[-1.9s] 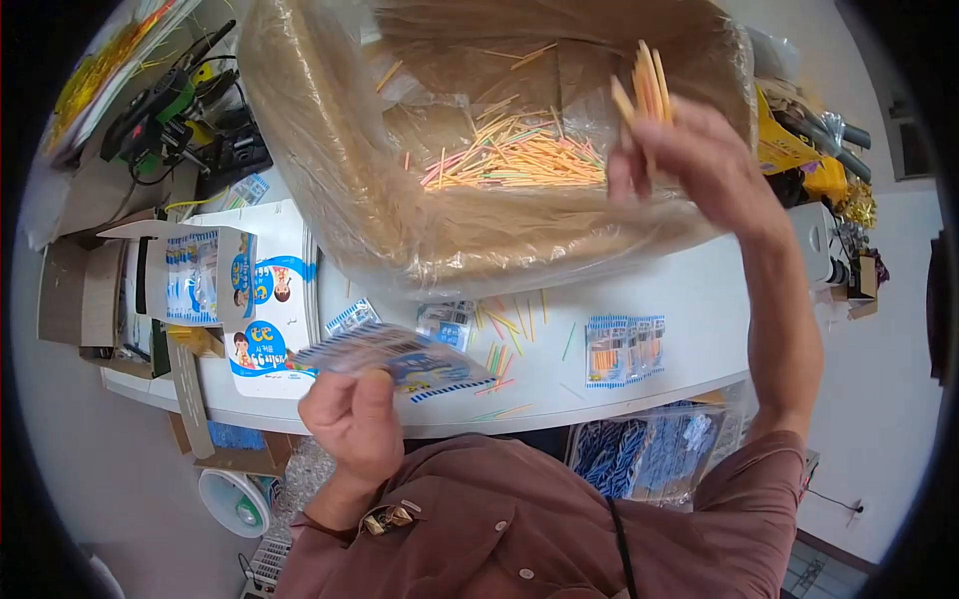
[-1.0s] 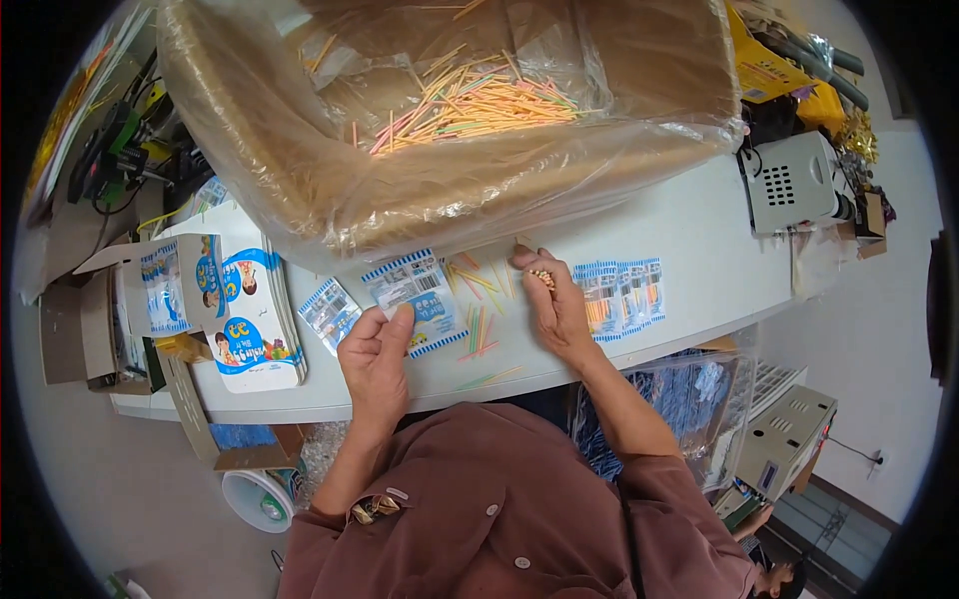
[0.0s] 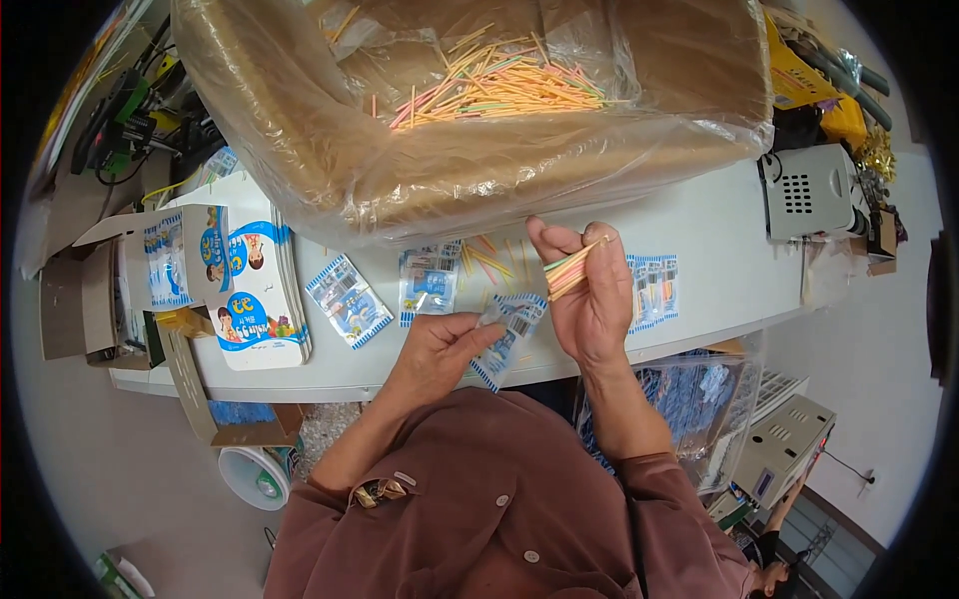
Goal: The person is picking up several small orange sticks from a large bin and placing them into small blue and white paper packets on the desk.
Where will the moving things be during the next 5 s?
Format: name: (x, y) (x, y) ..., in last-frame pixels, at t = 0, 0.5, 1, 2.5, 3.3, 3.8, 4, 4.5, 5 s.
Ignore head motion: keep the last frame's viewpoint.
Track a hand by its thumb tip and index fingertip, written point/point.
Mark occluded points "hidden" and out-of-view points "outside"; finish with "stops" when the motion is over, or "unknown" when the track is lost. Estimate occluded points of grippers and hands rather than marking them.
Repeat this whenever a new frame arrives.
bunch of orange sticks: (569, 271) (542, 289) (543, 285) hidden hidden hidden hidden hidden hidden
blue and white packet: (506, 335) (510, 333) (504, 336) (608, 298) (599, 299) stops
bunch of orange sticks: hidden hidden hidden hidden hidden (509, 73) (523, 10) (628, 70) (494, 401)
blue and white packet: hidden hidden hidden (429, 284) (417, 298) (408, 307) (404, 311) (339, 237) (535, 310)
left hand: (493, 329)/(486, 351) (501, 331)/(501, 343) (495, 324)/(504, 321) (422, 291)/(387, 274) (395, 319)/(392, 309) (397, 314)/(391, 304) (409, 327)/(396, 324) (300, 261)/(299, 186) (524, 320)/(520, 323)
right hand: (606, 248)/(586, 235) (559, 269)/(544, 263) (560, 271)/(550, 260) (609, 295)/(610, 296) (543, 92)/(537, 78) (531, 71)/(534, 68) (537, 29)/(550, 44) (643, 98)/(609, 120) (482, 365)/(474, 397)

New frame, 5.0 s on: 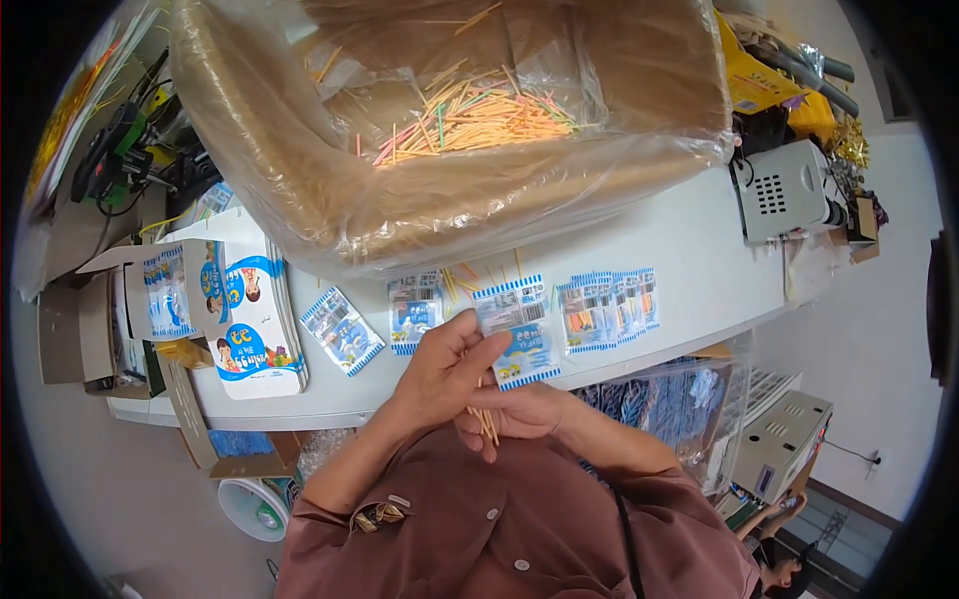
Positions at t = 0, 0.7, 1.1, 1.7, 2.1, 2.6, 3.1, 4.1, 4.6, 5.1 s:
bunch of orange sticks: (484, 419) (535, 304) (530, 304) (544, 301) (555, 298) (562, 292) (538, 293) (523, 311) hidden hidden
blue and white packet: (517, 331) (423, 316) (512, 349) (507, 314) (478, 310) (483, 331) (489, 344) (497, 356) (489, 340) (573, 317)
left hand: (507, 341)/(504, 344) (414, 324)/(418, 307) (501, 353)/(506, 344) (501, 322)/(507, 306) (477, 315)/(484, 306) (474, 335)/(471, 349) (481, 343)/(463, 365) (488, 349)/(485, 355) (481, 347)/(486, 331) (410, 314)/(383, 308)
right hand: (470, 386)/(465, 416) (522, 296)/(519, 288) (516, 295)/(515, 288) (556, 281)/(543, 279) (551, 290)/(544, 279) (585, 270)/(577, 259) (564, 270)/(553, 261) (536, 295)/(516, 288) (512, 328)/(496, 298) (582, 303)/(600, 293)

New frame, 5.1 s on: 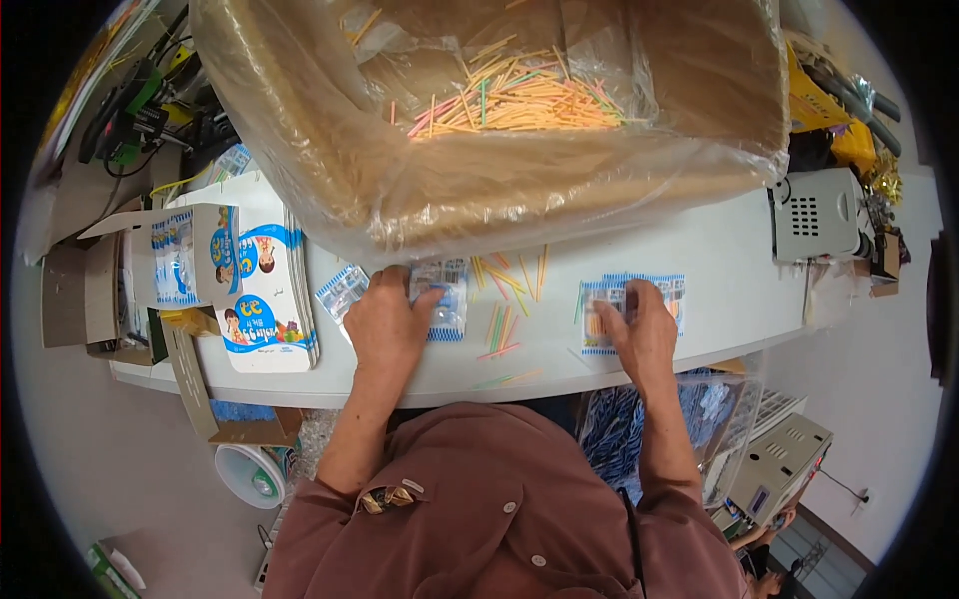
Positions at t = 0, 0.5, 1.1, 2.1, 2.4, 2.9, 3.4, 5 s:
bunch of orange sticks: hidden hidden hidden hidden (552, 316) (532, 303) (573, 287) (488, 270)
blue and white packet: (439, 297) hidden hidden (556, 385) (426, 313) (435, 317) (484, 342) (470, 299)
left hand: (433, 295)/(404, 286) (407, 323)/(399, 313) (409, 332)/(408, 313) (548, 367)/(558, 342) (422, 316)/(429, 298) (433, 311)/(442, 301) (474, 334)/(479, 329) (463, 301)/(462, 285)
right hand: (612, 302)/(632, 293) (592, 97)/(580, 82) (541, 113)/(534, 103) (512, 384)/(495, 394) (530, 312)/(520, 301) (518, 301)/(512, 286) (596, 266)/(577, 262) (529, 290)/(551, 254)

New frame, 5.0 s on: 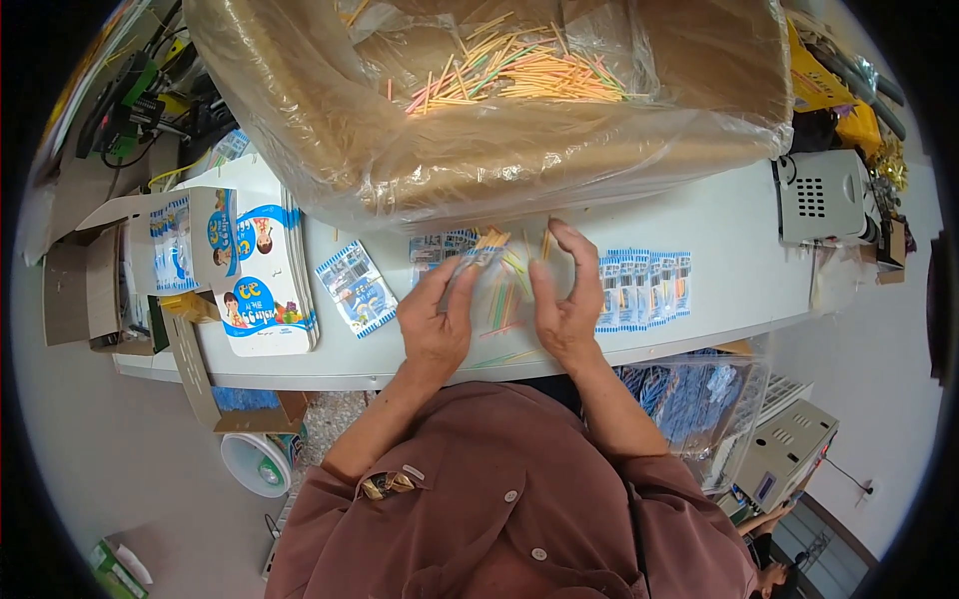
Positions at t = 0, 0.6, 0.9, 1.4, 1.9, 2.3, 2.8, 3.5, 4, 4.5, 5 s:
bunch of orange sticks: (490, 244) (535, 318) hidden hidden hidden hidden hidden hidden hidden hidden hidden
blue and white packet: (472, 274) (525, 323) (594, 288) (603, 284) hidden hidden hidden hidden hidden hidden hidden
stack of filled blue and white packets: (641, 289) (641, 289) (641, 289) (637, 290) (641, 299) (683, 298) (679, 294) (671, 300) (677, 300) (678, 300) (725, 396)
left hand: (465, 276)/(463, 259) (517, 332)/(509, 294) (582, 337)/(577, 314) (602, 314)/(597, 302) (608, 313)/(601, 289) (634, 311)/(654, 269) (638, 304)/(668, 238) (632, 299)/(665, 237) (638, 299)/(667, 236) (621, 299)/(664, 243) (681, 374)/(718, 353)
right hand: (532, 264)/(554, 228) (533, 335)/(530, 308) (589, 292)/(596, 281) (638, 271)/(668, 285) (619, 300)/(641, 276) (648, 308)/(687, 272) (639, 307)/(665, 263) (632, 306)/(671, 261) (641, 306)/(677, 266) (635, 313)/(682, 264) (690, 381)/(719, 369)

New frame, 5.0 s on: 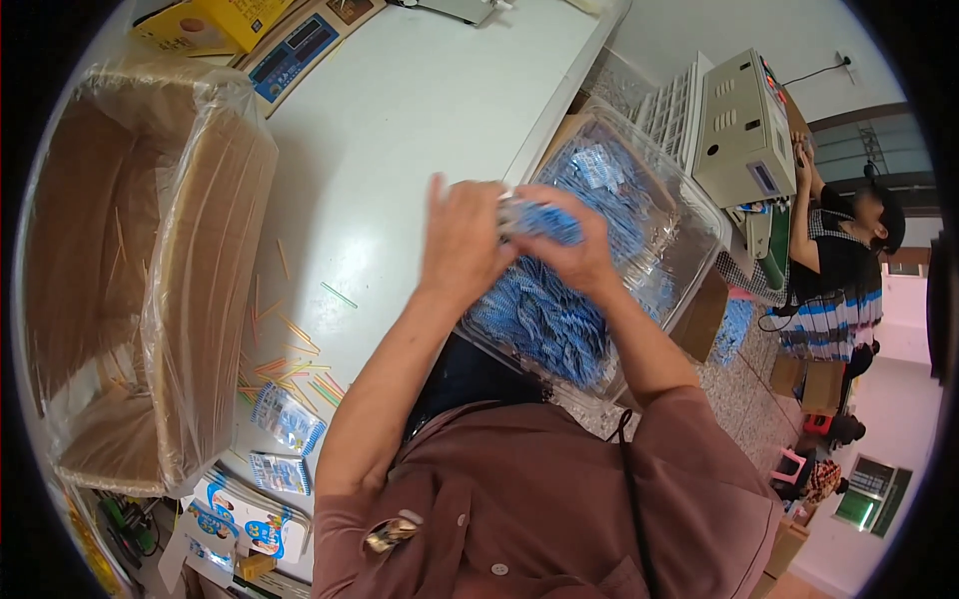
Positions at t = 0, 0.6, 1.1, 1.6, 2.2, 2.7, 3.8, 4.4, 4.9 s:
bunch of orange sticks: hidden hidden hidden hidden hidden hidden (136, 250) (264, 458) (357, 403)
blue and white packet: hidden hidden hidden hidden hidden hidden (287, 468) (160, 445) (289, 360)
left hand: (511, 244)/(500, 193) (541, 279)/(537, 245) (429, 364)/(412, 348) (287, 475)/(282, 491) (300, 418)/(291, 429) (304, 448)/(295, 444) (289, 460)/(281, 458) (171, 479)/(166, 454) (289, 377)/(300, 371)
right hand: (518, 243)/(523, 199) (551, 256)/(552, 215) (566, 209)/(560, 210) (384, 266)/(377, 254) (320, 372)/(315, 362) (139, 229)/(139, 218) (144, 260)/(159, 244) (228, 453)/(278, 461) (327, 391)/(354, 415)

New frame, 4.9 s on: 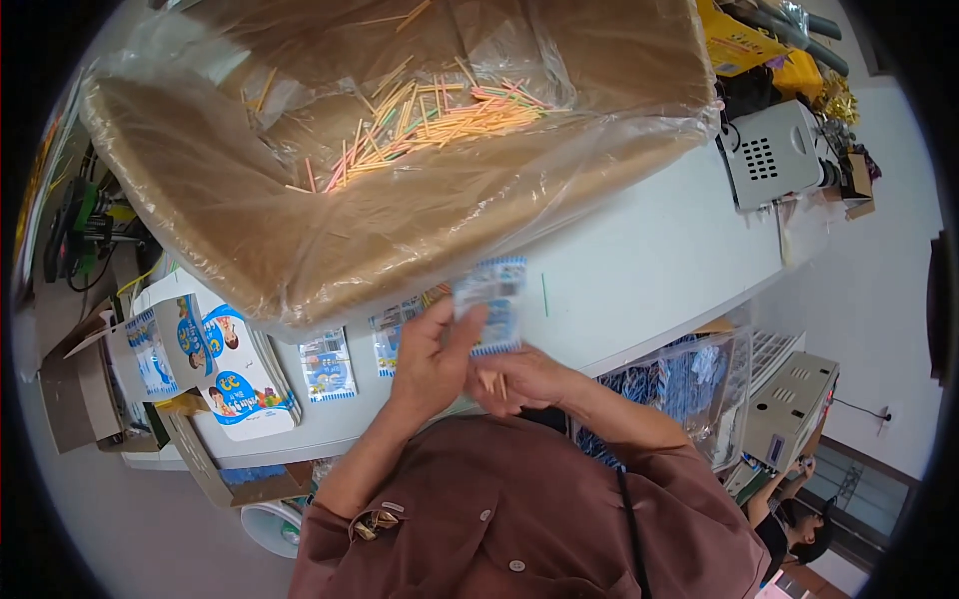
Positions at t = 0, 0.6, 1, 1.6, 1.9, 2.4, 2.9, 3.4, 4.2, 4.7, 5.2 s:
bunch of orange sticks: (496, 385) (534, 294) (565, 284) (538, 309) (522, 325) (495, 358) hidden hidden hidden hidden hidden
blue and white packet: (489, 305) (419, 329) (471, 349) (502, 370) (498, 368) (490, 363) (609, 302) (623, 284) stops
bunch of orange sticks: hidden hidden hidden hidden hidden hidden hidden hidden hidden (454, 51) (617, 26)
blue and white packet: hidden hidden hidden hidden hidden (399, 331) (399, 331) (399, 331) (360, 392) (379, 371) (371, 385)
left hand: (478, 319)/(484, 320) (418, 332)/(425, 325) (460, 344)/(461, 361) (495, 364)/(488, 382) (493, 365)/(495, 372) (491, 355)/(498, 344) (413, 343)/(377, 334) (386, 334)/(373, 338) (377, 383)/(373, 367) (384, 382)/(376, 385) (368, 405)/(357, 370)
right hand: (478, 353)/(477, 388) (517, 286)/(514, 281) (594, 254)/(573, 255) (571, 272)/(544, 280) (542, 290)/(519, 304) (518, 330)/(487, 297) (608, 284)/(602, 284) (670, 234)/(685, 215) (486, 126)/(474, 108) (468, 67)/(476, 67) (619, 38)/(600, 60)

